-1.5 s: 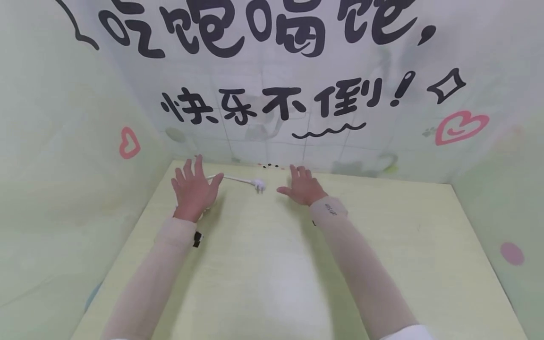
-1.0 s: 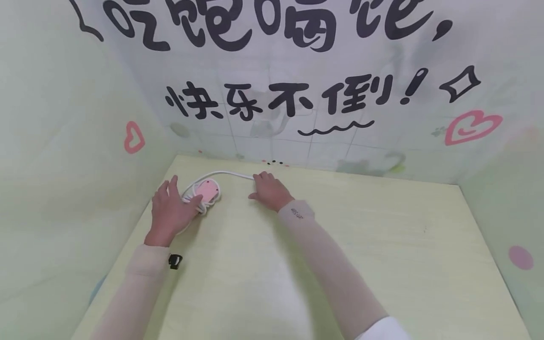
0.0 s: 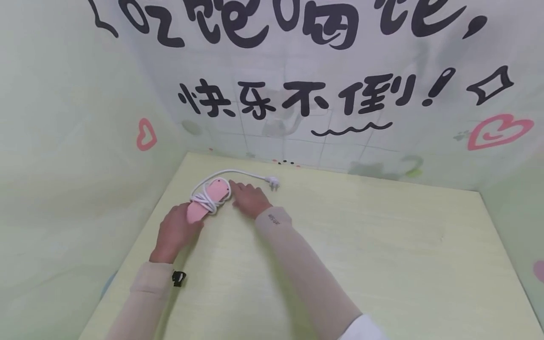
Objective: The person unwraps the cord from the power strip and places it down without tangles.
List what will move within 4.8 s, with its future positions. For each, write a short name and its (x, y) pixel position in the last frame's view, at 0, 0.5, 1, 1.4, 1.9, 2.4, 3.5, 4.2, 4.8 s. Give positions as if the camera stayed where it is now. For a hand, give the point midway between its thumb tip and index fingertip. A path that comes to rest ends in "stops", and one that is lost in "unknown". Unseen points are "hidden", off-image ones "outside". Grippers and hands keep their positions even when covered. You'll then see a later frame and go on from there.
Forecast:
pink power strip with white cord: (207, 201) (215, 199) (226, 201) (228, 200) (257, 205) (300, 198) (309, 200) (309, 194) (314, 198)
left hand: (189, 214) (195, 211) (204, 208) (203, 207) (232, 207) (275, 196) (284, 196) (282, 192) (287, 195)
right hand: (225, 191) (229, 190) (255, 178) unknown

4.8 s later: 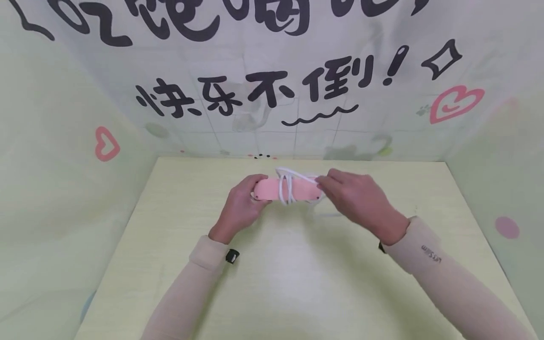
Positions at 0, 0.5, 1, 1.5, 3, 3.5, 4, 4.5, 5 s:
pink power strip with white cord: (287, 190) (288, 196) (269, 170) (283, 188) (274, 179) (275, 178) stops
left hand: (262, 190) (262, 193) (245, 173) (259, 188) (248, 181) (250, 180) (253, 179) (255, 180) (255, 183)
right hand: (312, 185) (325, 173) (322, 226) (338, 167) (388, 204) (364, 192) (285, 202) (278, 211) (288, 216)

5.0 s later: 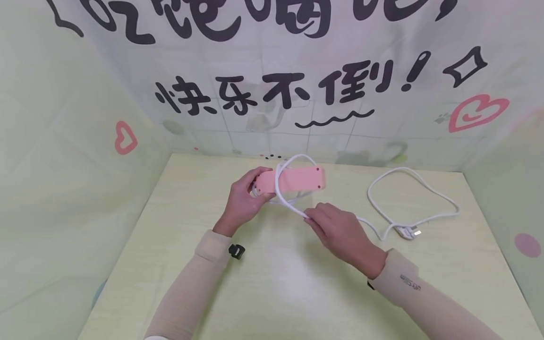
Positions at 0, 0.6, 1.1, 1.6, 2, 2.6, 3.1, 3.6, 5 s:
pink power strip with white cord: (291, 180) (301, 196) (303, 202) (303, 193) (299, 181) (303, 187) (306, 201) (289, 195) (240, 184)
left hand: (266, 183) (275, 194) (276, 197) (276, 191) (273, 181) (277, 186) (280, 197) (265, 193) (220, 191)
right hand: (299, 218) (325, 171) (336, 163) (334, 193) (326, 225) (321, 225) (358, 131) (381, 138) (382, 203)

